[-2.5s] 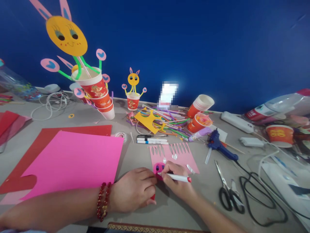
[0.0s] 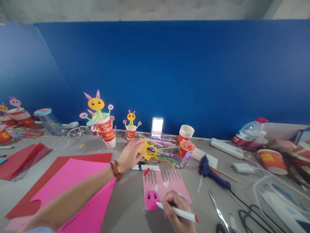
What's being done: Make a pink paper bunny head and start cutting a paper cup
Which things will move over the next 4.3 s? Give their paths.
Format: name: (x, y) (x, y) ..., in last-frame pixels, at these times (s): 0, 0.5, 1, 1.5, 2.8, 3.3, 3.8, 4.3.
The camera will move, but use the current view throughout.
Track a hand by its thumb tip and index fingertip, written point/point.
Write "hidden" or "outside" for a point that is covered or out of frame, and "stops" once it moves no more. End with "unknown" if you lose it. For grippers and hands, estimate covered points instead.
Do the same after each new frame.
white marker with red end: (178, 212) (179, 213) (200, 195) (176, 195) (168, 196) (172, 198) (167, 193) (166, 192)
small red paper cup with yellow bunny: (131, 129) (133, 129) (135, 177) (130, 222) (135, 226) (138, 223) (142, 221) (142, 223)
left hand: (145, 152)/(147, 146) (134, 132)/(137, 131) (138, 172)/(142, 174) (136, 213)/(138, 219) (148, 184)/(144, 187) (146, 183)/(145, 188) stops
right hand: (163, 200)/(167, 213) (163, 201)/(168, 213) (186, 180)/(185, 188) (163, 191)/(164, 194) (159, 196)/(156, 196) (158, 191)/(160, 195) (154, 186)/(155, 191) (154, 186)/(154, 191)

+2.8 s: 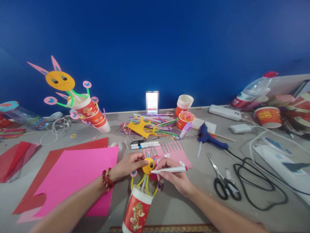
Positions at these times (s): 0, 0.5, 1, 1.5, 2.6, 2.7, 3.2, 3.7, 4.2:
white marker with red end: (170, 170) (174, 169) (169, 166) (168, 165) (168, 165) (168, 165) (168, 165) (172, 162) (167, 168)
small red paper cup with yellow bunny: (141, 197) (144, 194) (147, 192) (147, 192) (148, 191) (148, 191) (148, 191) stops
right hand: (161, 172)/(158, 171) (160, 166)/(162, 169) (155, 162)/(157, 167) (156, 162)/(156, 166) (157, 161)/(158, 166) (157, 161)/(158, 166) (157, 162)/(157, 166) (160, 157)/(161, 162) (156, 164)/(156, 168)

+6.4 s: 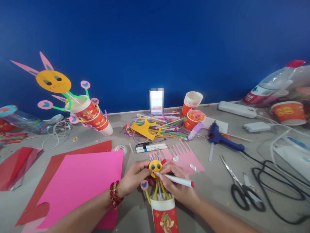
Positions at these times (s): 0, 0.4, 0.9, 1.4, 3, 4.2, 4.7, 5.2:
white marker with red end: (176, 179) (177, 179) (185, 165) (183, 169) (233, 172) (199, 165) stops
small red paper cup with yellow bunny: (163, 205) (163, 206) (163, 208) (163, 217) (149, 146) (121, 110) stops
left hand: (156, 169)/(158, 174) (156, 170)/(158, 173) (154, 170)/(156, 174) (150, 166)/(152, 177) (153, 155)/(147, 134) (124, 112)/(121, 109) (128, 117)/(119, 109) (129, 119)/(120, 114)
right hand: (163, 174)/(164, 178) (163, 172)/(164, 177) (173, 157)/(169, 155) (166, 169)/(163, 160) (214, 156)/(214, 145) (184, 157)/(179, 148) (182, 156)/(178, 148) (181, 158)/(177, 151)

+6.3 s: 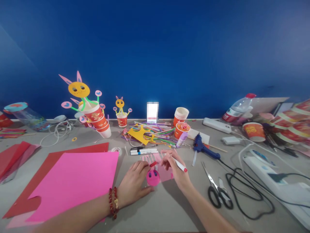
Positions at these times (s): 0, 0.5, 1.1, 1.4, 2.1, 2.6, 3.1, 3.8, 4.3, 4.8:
white marker with red end: (177, 162) (174, 163) (173, 163) (171, 164) (182, 158) (176, 161) (177, 165) (177, 170) (171, 178) (173, 183)
red marker cap: (153, 164) (153, 164) (153, 164) (153, 164) (156, 165) (156, 160) (158, 164) hidden hidden (154, 181)
round pink paper bunny face: (153, 177) (153, 180) (148, 179) (134, 165) (138, 165) stops
left hand: (153, 188)/(154, 169) (150, 187)/(153, 174) (142, 180)/(144, 172) (131, 167)/(131, 158) (156, 165)/(157, 164) (156, 163)/(157, 161) (160, 164)/(162, 165) (163, 168)/(166, 174) (155, 161)/(157, 171) (151, 169)/(169, 174)
right hand: (168, 153)/(162, 154) (164, 154)/(160, 156) (163, 155)/(159, 157) (162, 156)/(157, 159) (175, 150)/(170, 155) (169, 153)/(169, 161) (169, 157)/(167, 164) (169, 162)/(160, 166) (163, 171)/(148, 165) (165, 176)/(147, 175)

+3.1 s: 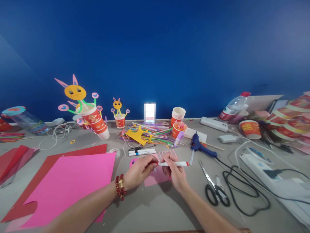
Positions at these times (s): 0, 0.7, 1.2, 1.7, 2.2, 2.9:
white marker with red end: (173, 164) (173, 169) (167, 177) (169, 182) (182, 179) (179, 167)
red marker cap: (155, 164) hidden hidden (152, 180) (160, 175) (171, 151)
left hand: (157, 164)/(159, 165) (160, 167)/(162, 173) (152, 161)/(153, 171) (147, 169)/(165, 173) (157, 170)/(166, 158) (159, 206)/(158, 182)
right hand: (166, 156)/(164, 164) (166, 161)/(156, 166) (159, 170)/(145, 165) (161, 175)/(144, 175) (165, 170)/(153, 173) (178, 157)/(170, 154)

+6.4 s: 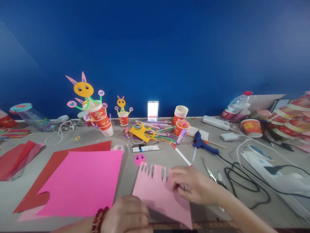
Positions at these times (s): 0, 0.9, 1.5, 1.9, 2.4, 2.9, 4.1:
light pink paper with cut-out edge: (161, 195) (159, 190) (161, 183) (162, 172) (159, 176) stops
slim gray pen: (146, 144) (146, 144) (146, 144) (146, 144) (147, 144) (167, 158) (202, 175)
black pen cap: (136, 146) (136, 146) (136, 146) (136, 146) (136, 145) (150, 159) (151, 182)
left hand: outside (160, 198)/(161, 179) (159, 185)/(168, 180) (167, 201)/(173, 180) (157, 202)/(164, 184) (148, 161)/(151, 159) (150, 184)/(149, 186)
right hand: (180, 186)/(176, 195) (169, 219)/(163, 215) (197, 164)/(194, 165) (168, 150)/(166, 151) (156, 142)/(155, 144) (173, 157)/(173, 159) (182, 165)/(183, 168)

